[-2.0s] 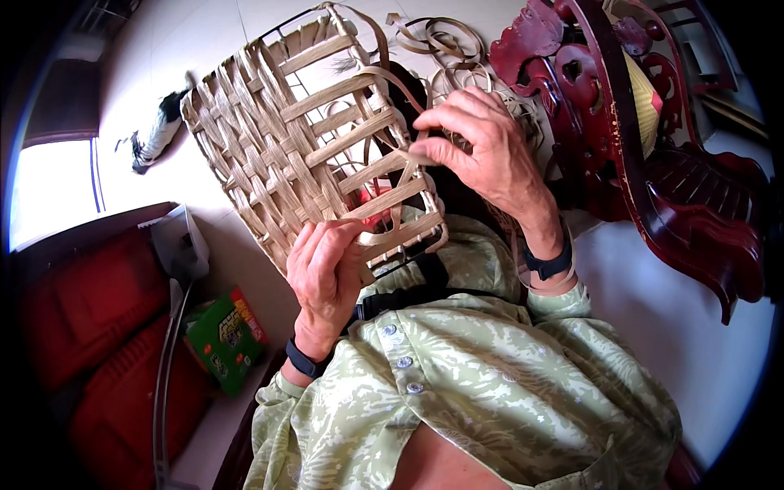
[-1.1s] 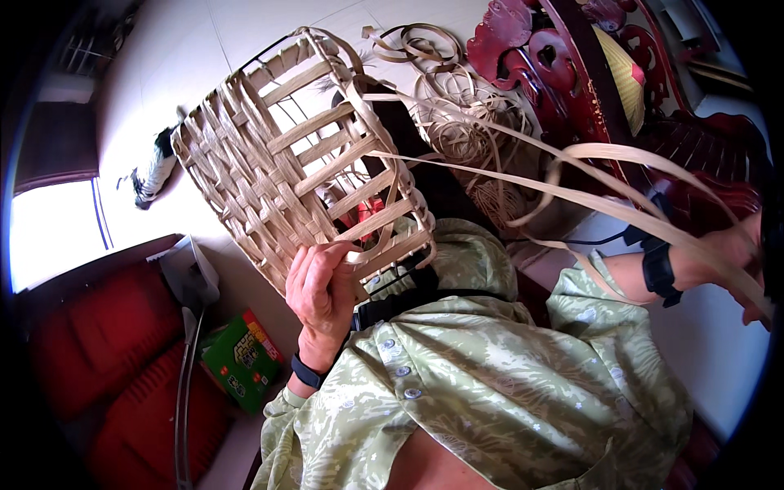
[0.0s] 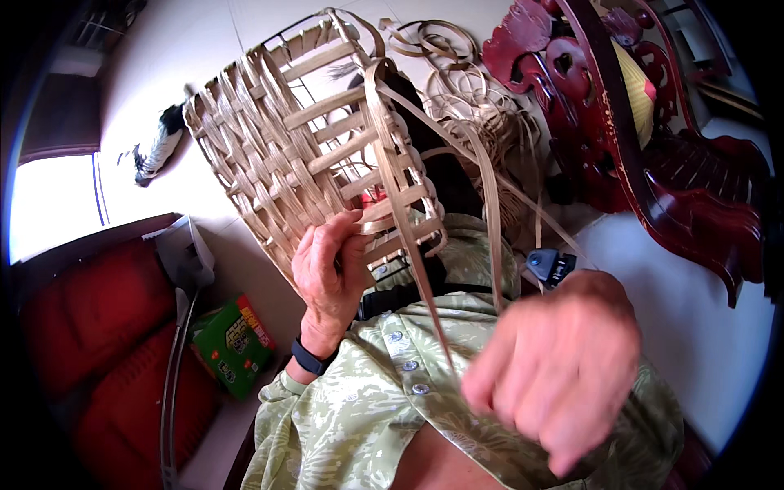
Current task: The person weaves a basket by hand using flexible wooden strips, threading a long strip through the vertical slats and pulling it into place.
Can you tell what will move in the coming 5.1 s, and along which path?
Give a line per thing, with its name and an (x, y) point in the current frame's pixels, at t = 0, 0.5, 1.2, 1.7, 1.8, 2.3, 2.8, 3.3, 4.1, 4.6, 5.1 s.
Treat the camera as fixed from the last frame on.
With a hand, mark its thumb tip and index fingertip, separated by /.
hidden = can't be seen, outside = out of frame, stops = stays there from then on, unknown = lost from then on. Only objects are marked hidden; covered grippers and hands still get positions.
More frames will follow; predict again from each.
woven basket with wire frame: (312, 149) (318, 154) (289, 157) (294, 159) (292, 155) (292, 157) (289, 153) (293, 151) (293, 153) (278, 155) (281, 149)
long flat tan weaving strip: (429, 306) (414, 387) (394, 346) (400, 378) (395, 378) (444, 313) (405, 370) (383, 340) (366, 326) (364, 319) (386, 353)
left hand: (357, 229)/(356, 216) (375, 226)/(390, 199) (370, 242)/(379, 209) (384, 250)/(387, 226) (384, 251)/(389, 228) (378, 236)/(372, 191) (381, 257)/(389, 231) (370, 243)/(376, 212) (372, 245)/(378, 214) (365, 244)/(355, 204) (380, 252)/(381, 232)
right hand: (557, 465)/(561, 425) outside/(558, 449) (364, 187)/(392, 197) (389, 268)/(411, 279) (382, 205)/(407, 227) (398, 283)/(420, 274) (356, 191)/(383, 213) (401, 333)/(416, 331) (388, 358)/(407, 346) (363, 200)/(387, 216) (369, 182)/(380, 208)

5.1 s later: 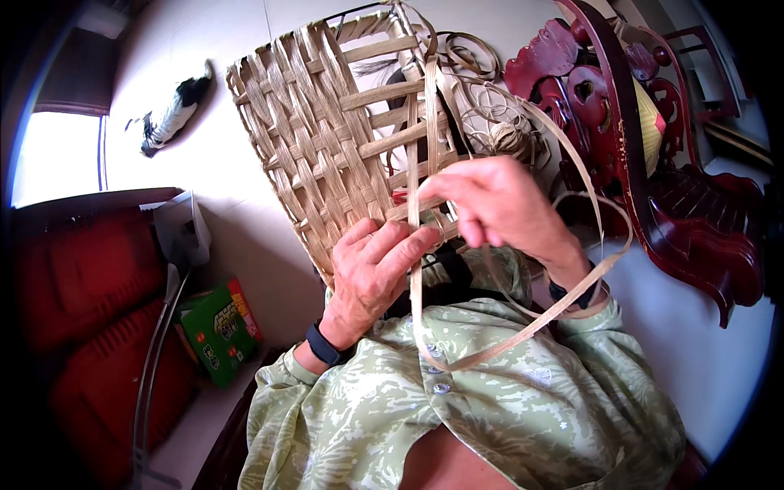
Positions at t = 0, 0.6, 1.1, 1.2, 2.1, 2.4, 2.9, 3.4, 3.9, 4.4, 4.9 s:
long flat tan weaving strip: (424, 349) (467, 316) (416, 194) (410, 191) (416, 197) (459, 377) (426, 341) (418, 291) (408, 334) (473, 278) (484, 257)
left hand: (426, 251)/(434, 231) (423, 259)/(438, 234) (408, 242)/(428, 216) (412, 243)/(429, 221) (416, 252)/(427, 228) (409, 234)/(413, 200) (421, 258)/(433, 231) (416, 247)/(436, 207) (414, 246)/(423, 214) (411, 255)/(430, 231) (407, 250)/(425, 226)
right hand: (434, 181)/(435, 208) (405, 187)/(416, 206) (444, 350)/(462, 342) (445, 312)/(454, 316) (429, 185)/(427, 210) (421, 212)/(435, 228) (412, 181)/(426, 214) (434, 361)/(452, 352) (408, 176)/(422, 200) (435, 213)/(438, 240) (418, 218)/(427, 253)

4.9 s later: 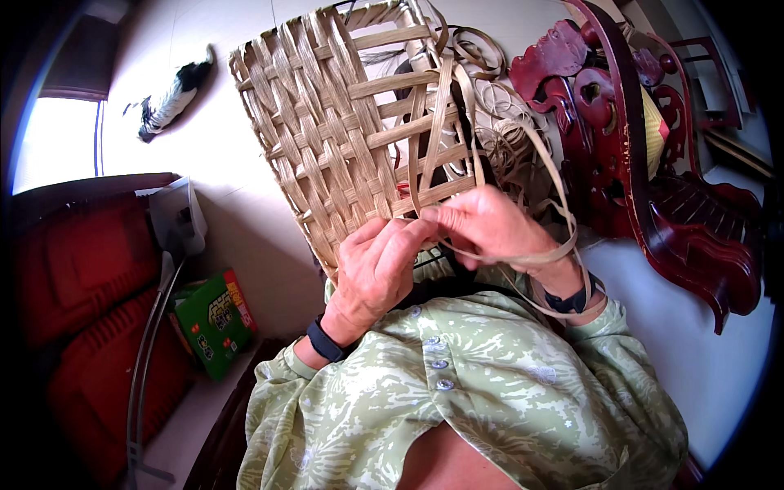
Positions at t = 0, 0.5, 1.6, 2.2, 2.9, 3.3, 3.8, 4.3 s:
long flat tan weaving strip: (490, 257) (433, 303) (429, 298) (452, 307) (458, 313) (434, 288) (483, 297) (446, 269)
left hand: (411, 247)/(432, 224) (416, 246)/(441, 204) (410, 240)/(423, 215) (428, 256)/(435, 234) (431, 260)/(448, 241) (416, 243)/(439, 210) (418, 250)/(438, 223) (421, 241)/(443, 202)
right hand: (424, 215)/(432, 250) (460, 368)/(473, 364) (442, 325)/(447, 324) (424, 173)/(448, 191) (413, 191)/(421, 205) (443, 331)/(456, 328) (443, 188)/(449, 208) (456, 311)/(475, 303)

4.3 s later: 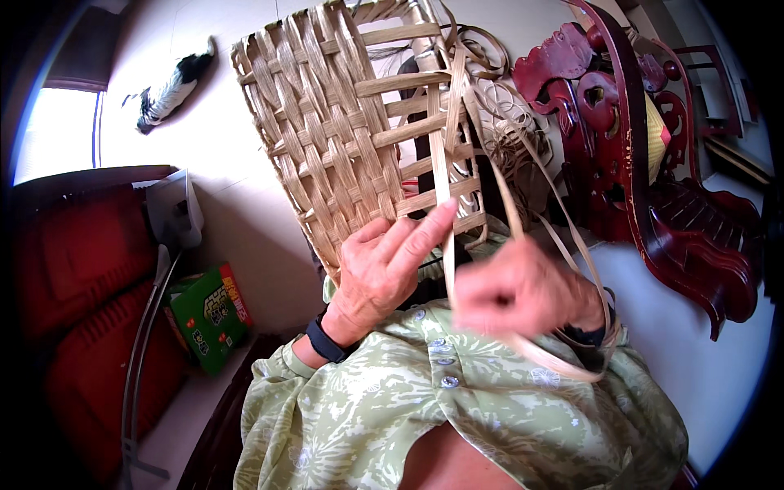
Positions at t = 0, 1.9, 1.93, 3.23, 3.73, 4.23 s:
woven basket with wire frame: (358, 122) (351, 125) (353, 125) (357, 127) (356, 135) (366, 141)
long flat tan weaving strip: (450, 269) (414, 340) (415, 340) (586, 189) (470, 240) (436, 242)
left hand: (424, 240)/(449, 201) (427, 250)/(438, 224) (427, 251)/(440, 224) (415, 233)/(431, 222) (421, 251)/(431, 237) (400, 238)/(398, 220)
right hand: (460, 312)/(478, 304) (450, 186)/(441, 213) (443, 181)/(438, 210) (743, 167)/(738, 168) (472, 253)/(472, 205) (443, 260)/(449, 243)

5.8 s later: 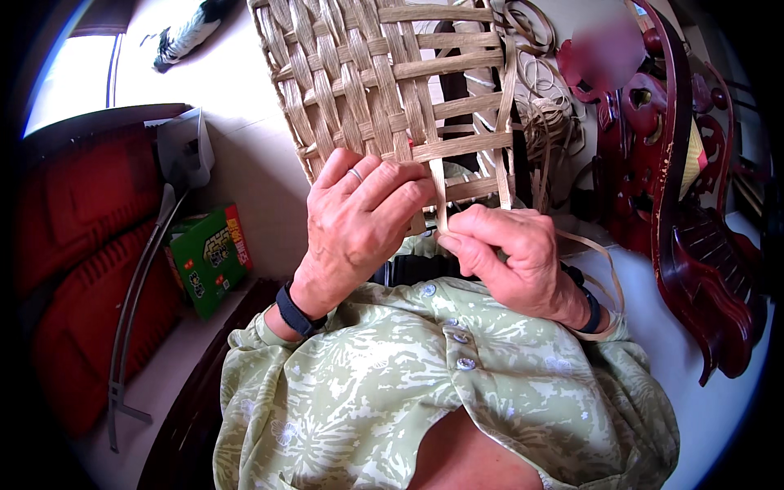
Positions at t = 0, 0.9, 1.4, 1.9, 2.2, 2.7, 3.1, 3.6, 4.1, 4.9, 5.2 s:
woven basket with wire frame: (383, 88) (388, 98) (391, 104) (409, 108) (392, 103) (390, 103) (388, 102) (390, 102) (397, 111) stops
long flat tan weaving strip: (441, 208) (439, 190) (434, 186) (446, 188) (443, 184) (432, 210) (462, 231) (424, 173) (436, 179) (432, 171) (436, 171)
left hand: (415, 197)/(427, 185) (270, 119)/(277, 103) (283, 145)/(308, 130) (328, 140)/(356, 120) (309, 130)/(331, 119) (407, 203)/(421, 180) (411, 195)/(420, 189) (418, 198)/(418, 197) (427, 208)/(429, 201) (422, 204)/(434, 183) (421, 211)/(437, 186)
right hand: (446, 242)/(455, 239) (438, 233)/(449, 219) (443, 229)/(447, 214) (444, 224)/(451, 220) (442, 215)/(449, 202) (442, 237)/(445, 230) (459, 174)/(452, 175) (448, 165)/(451, 162) (456, 180)/(454, 174) (467, 233)/(463, 210) (467, 245)/(465, 227)

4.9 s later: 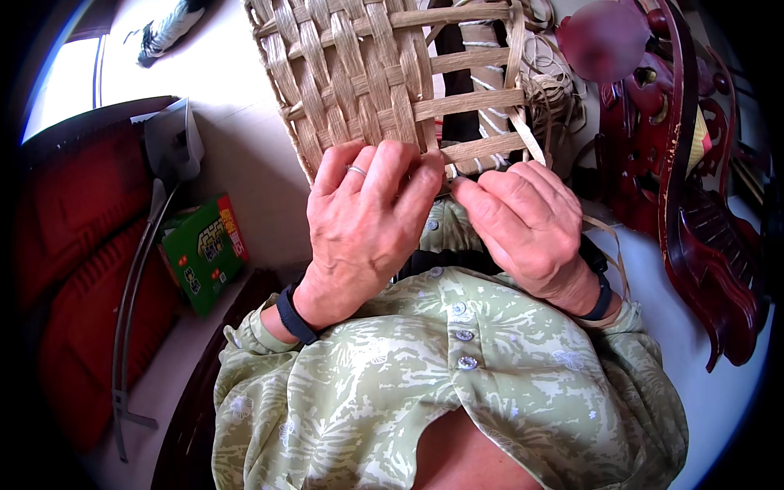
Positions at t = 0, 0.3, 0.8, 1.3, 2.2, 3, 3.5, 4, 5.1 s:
woven basket with wire frame: (387, 76) (387, 76) (387, 77) (383, 77) (388, 73) (381, 71) (375, 58) (379, 56) (369, 54)
long flat tan weaving strip: (432, 145) (438, 145) (445, 182) (437, 156) (458, 185) (469, 173) (457, 166) (473, 179) (470, 161)
left hand: (422, 182)/(436, 158) (420, 190)/(439, 161) (426, 192)/(445, 161) (281, 150)/(285, 135) (439, 159)/(444, 132) (427, 169)/(449, 151) (418, 192)/(439, 165) (420, 189)/(443, 167) (422, 176)/(422, 165)
right hand: (474, 213)/(470, 188) (475, 227)/(473, 206) (474, 227)/(471, 207) (479, 211)/(473, 188) (475, 202)/(470, 171) (505, 182)/(501, 165) (489, 186)/(487, 165) (468, 206)/(457, 185) (450, 176)/(429, 166)

